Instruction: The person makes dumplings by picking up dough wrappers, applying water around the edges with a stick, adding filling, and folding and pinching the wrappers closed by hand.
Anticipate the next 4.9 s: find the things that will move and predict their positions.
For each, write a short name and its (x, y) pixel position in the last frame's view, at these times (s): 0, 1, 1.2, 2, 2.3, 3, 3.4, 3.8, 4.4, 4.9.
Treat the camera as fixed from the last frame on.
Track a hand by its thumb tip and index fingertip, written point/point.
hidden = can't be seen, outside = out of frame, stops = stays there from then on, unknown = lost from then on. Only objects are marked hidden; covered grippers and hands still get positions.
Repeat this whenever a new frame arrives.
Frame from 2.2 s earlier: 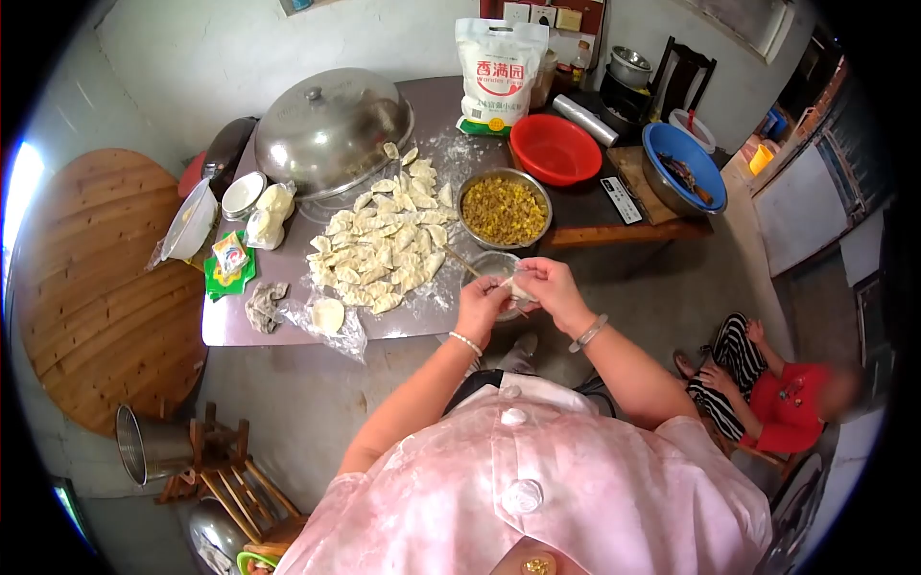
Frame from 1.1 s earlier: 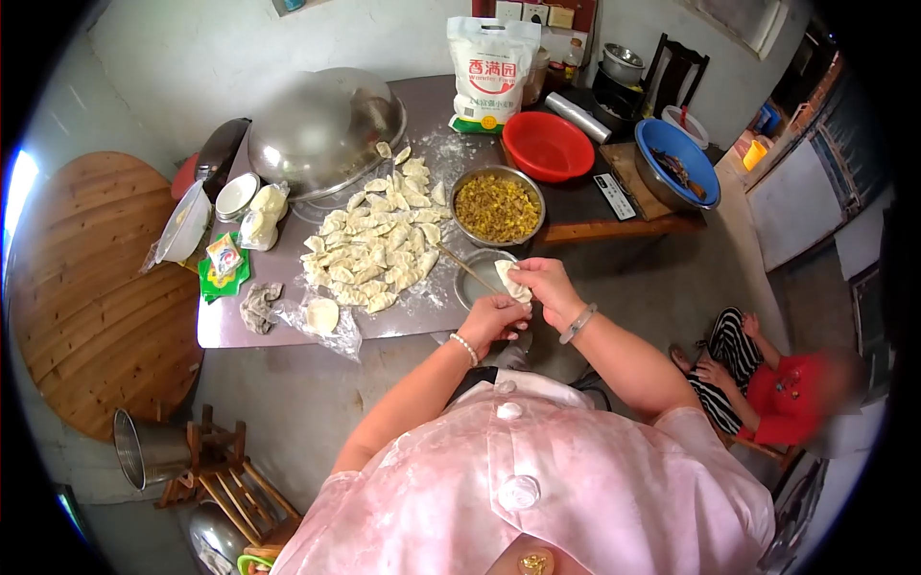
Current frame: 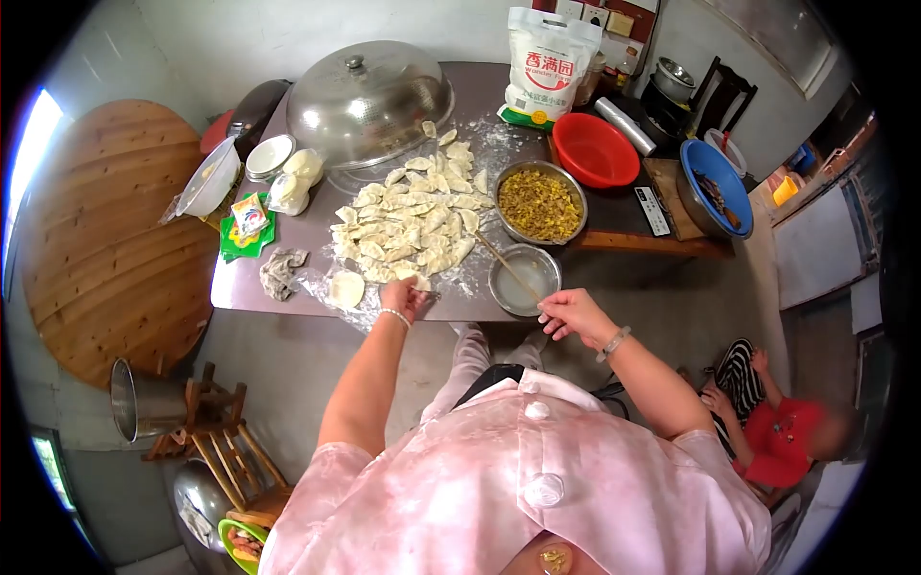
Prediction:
round dough wrapper: (347, 287) (347, 287) (347, 287) (346, 283) (351, 287) (509, 303) (498, 307) (472, 303) (469, 298) (482, 292)
thin wooden stick: (514, 273) (514, 273) (514, 273) (514, 273) (514, 273) (514, 273) (514, 273) (515, 271) (548, 281) (564, 289)
left hand: (413, 276)/(412, 281) (351, 314)/(348, 312) (353, 306)/(346, 299) (350, 294)/(348, 294) (341, 285)/(337, 281) (490, 281)/(498, 288) (481, 283)/(515, 294) (456, 290)/(477, 280) (450, 286)/(472, 276) (455, 276)/(487, 268)
right hand: (544, 305)/(541, 310) (555, 307)/(551, 312) (561, 301)/(556, 306) (565, 301)/(561, 307) (557, 300)/(552, 305) (515, 290)/(510, 289) (505, 311)/(506, 307) (530, 285)/(523, 282) (571, 301)/(550, 284) (584, 309)/(569, 295)

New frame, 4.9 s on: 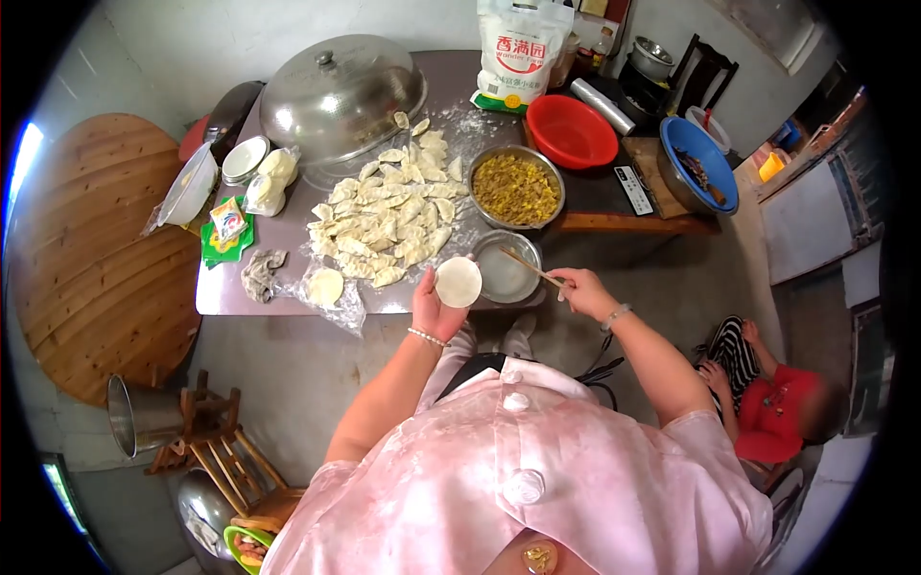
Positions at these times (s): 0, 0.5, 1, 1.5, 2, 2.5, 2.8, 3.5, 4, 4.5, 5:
round dough wrapper: (458, 282) (475, 276) (472, 267) (456, 270) (461, 262) (462, 261) (463, 261) (467, 263) (463, 265) (452, 268) (467, 268)
thin wooden stick: (544, 273) (518, 278) (503, 288) (536, 276) (520, 277) (512, 289) (513, 292) (503, 291) (532, 270) (529, 272) (502, 283)
left hand: (430, 266)/(461, 256) (442, 257)/(480, 249) (436, 252)/(477, 240) (416, 253)/(459, 241) (420, 246)/(466, 237) unknown
right hand: (565, 293)/(549, 280) (548, 304)/(534, 287) (540, 311)/(525, 292) (553, 281)/(542, 277) (554, 298)/(539, 285) (549, 309)/(535, 295) (554, 308)/(540, 298) (544, 308)/(531, 298) (557, 285)/(545, 273) (550, 281)/(541, 275) (540, 305)/(530, 292)

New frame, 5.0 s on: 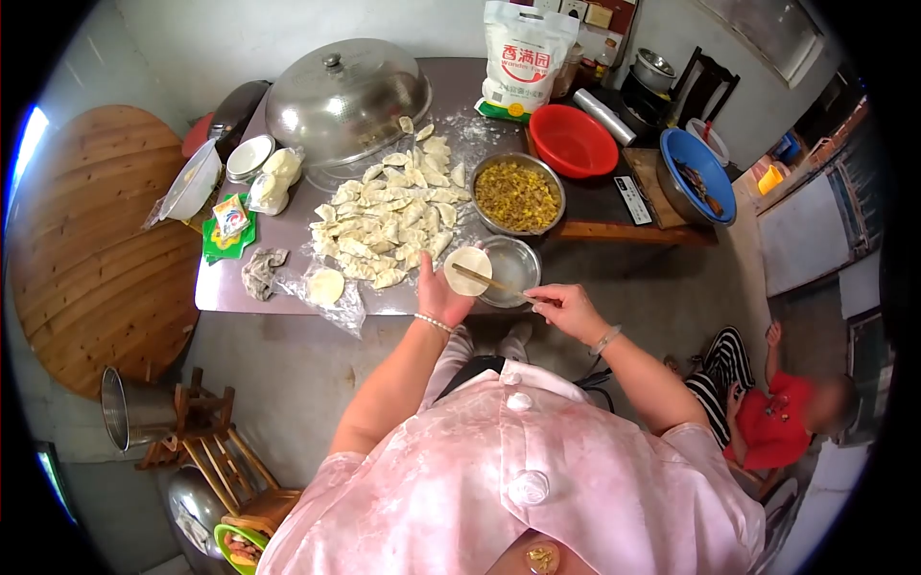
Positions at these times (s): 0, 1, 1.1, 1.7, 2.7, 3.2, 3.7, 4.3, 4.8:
round dough wrapper: (468, 270) (449, 278) (452, 279) (464, 276) (469, 270) (472, 267) (484, 240) stops
thin wooden stick: (502, 286) (498, 261) stops
left hand: (419, 250)/(473, 244) (404, 259)/(456, 252) (407, 259)/(458, 253) (421, 256)/(469, 251) unknown
right hand: (540, 309)/(529, 296) (504, 275)/(494, 267) (505, 276)/(496, 267) (534, 235)/(539, 252) (547, 209)/(539, 216) (563, 209)/(558, 212) (556, 223)/(547, 226) (555, 248)/(547, 242) (563, 234)/(554, 228)

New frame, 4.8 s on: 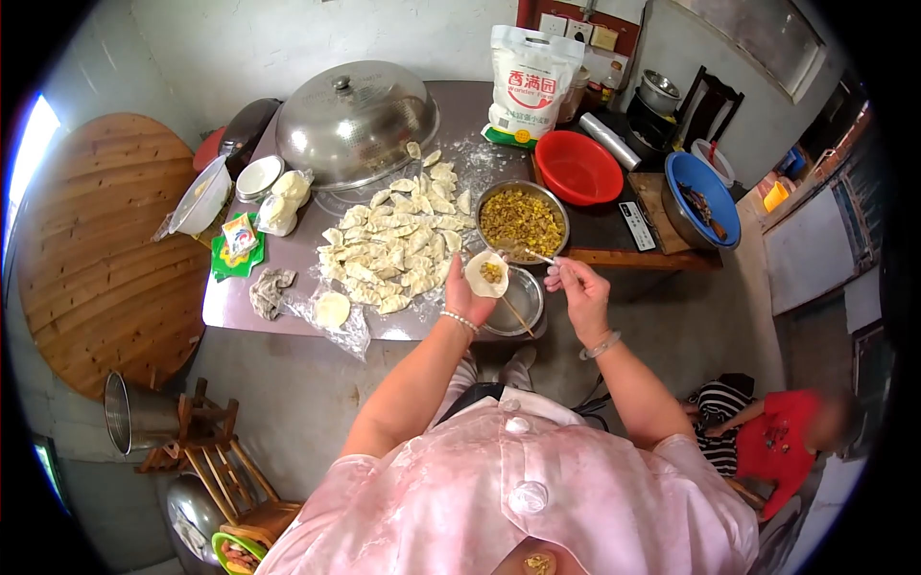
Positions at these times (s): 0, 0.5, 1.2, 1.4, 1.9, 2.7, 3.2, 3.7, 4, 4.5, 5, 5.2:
round dough wrapper: (486, 275) (478, 281) (508, 299) (512, 302) (517, 302) (522, 301) (520, 301) (524, 301) (526, 303) (527, 307) stops
left hand: (454, 255)/(492, 250) (443, 261)/(482, 255) (474, 268)/(520, 271) (480, 272)/(526, 275) (486, 276)/(528, 276) (505, 286)/(535, 282) (529, 308)/(533, 283) (535, 305)/(534, 288) (535, 312)/(534, 291) (538, 313)/(534, 295) (531, 306)/(532, 301) (533, 305)/(533, 303)
right hand: (563, 268)/(555, 261) (540, 274)/(532, 263) (547, 307)/(537, 300) (545, 323)/(535, 317) (535, 324)/(537, 318) (540, 298)/(542, 294) (542, 299)/(550, 277) (545, 298)/(550, 273) (542, 305)/(546, 273) (547, 307)/(549, 301) stops

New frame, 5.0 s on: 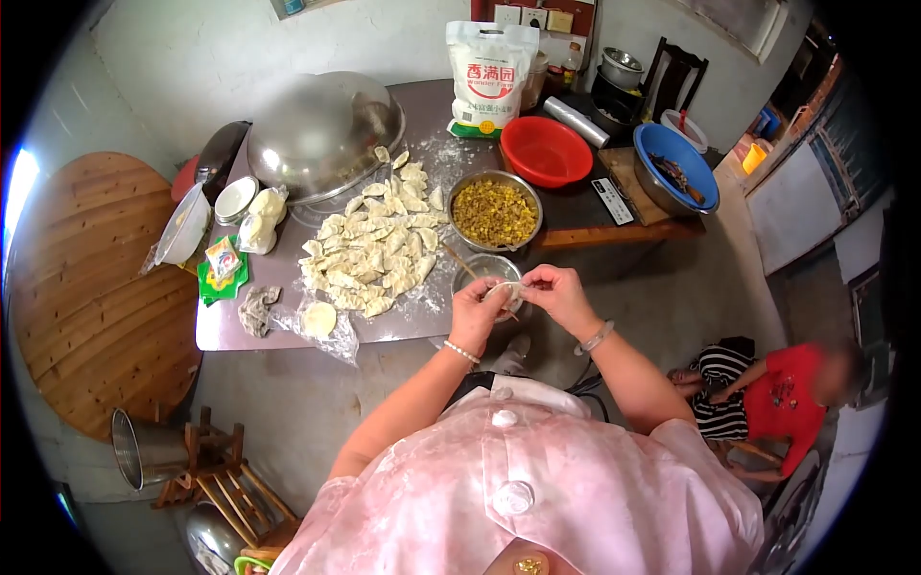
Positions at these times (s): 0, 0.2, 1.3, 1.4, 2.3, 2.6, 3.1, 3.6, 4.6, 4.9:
round dough wrapper: (505, 293) (509, 294) (518, 293) (518, 294) (524, 295) (525, 297) (522, 291) (526, 295) (524, 295) (521, 302)
left hand: (506, 288)/(508, 284) (508, 288)/(509, 286) (517, 287)/(515, 286) (515, 288)/(514, 287) (522, 292)/(522, 286) (523, 298)/(521, 293) (522, 296)/(520, 283) (510, 292)/(511, 287) stops

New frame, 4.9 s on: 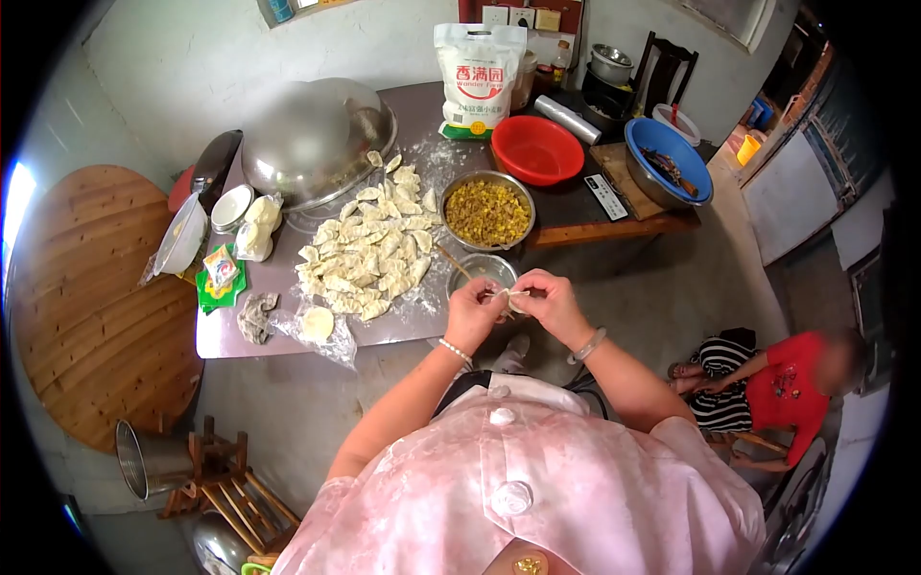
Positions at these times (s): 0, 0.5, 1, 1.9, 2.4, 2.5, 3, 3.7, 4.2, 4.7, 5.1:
round dough wrapper: (514, 299) (514, 292) (522, 292) (529, 272) (489, 300) (475, 304) (415, 295) stops
left hand: (506, 293)/(502, 292) (509, 295)/(509, 287) (504, 291)/(505, 289) (508, 294)/(510, 298) (487, 308)/(493, 294) (473, 312)/(480, 301) (406, 302)/(406, 298) (397, 346)/(400, 346) (357, 326)/(360, 322) (327, 339)/(318, 331) (329, 331)/(321, 327)
right hand: (516, 295)/(516, 292) (518, 286)/(520, 277) (520, 296)/(515, 289) (529, 267)/(529, 266) (496, 315)/(486, 295) (502, 309)/(495, 291) (532, 309)/(527, 304) (589, 314)/(587, 312) (642, 304)/(639, 311) (632, 339)/(631, 343) (631, 347)/(633, 346)

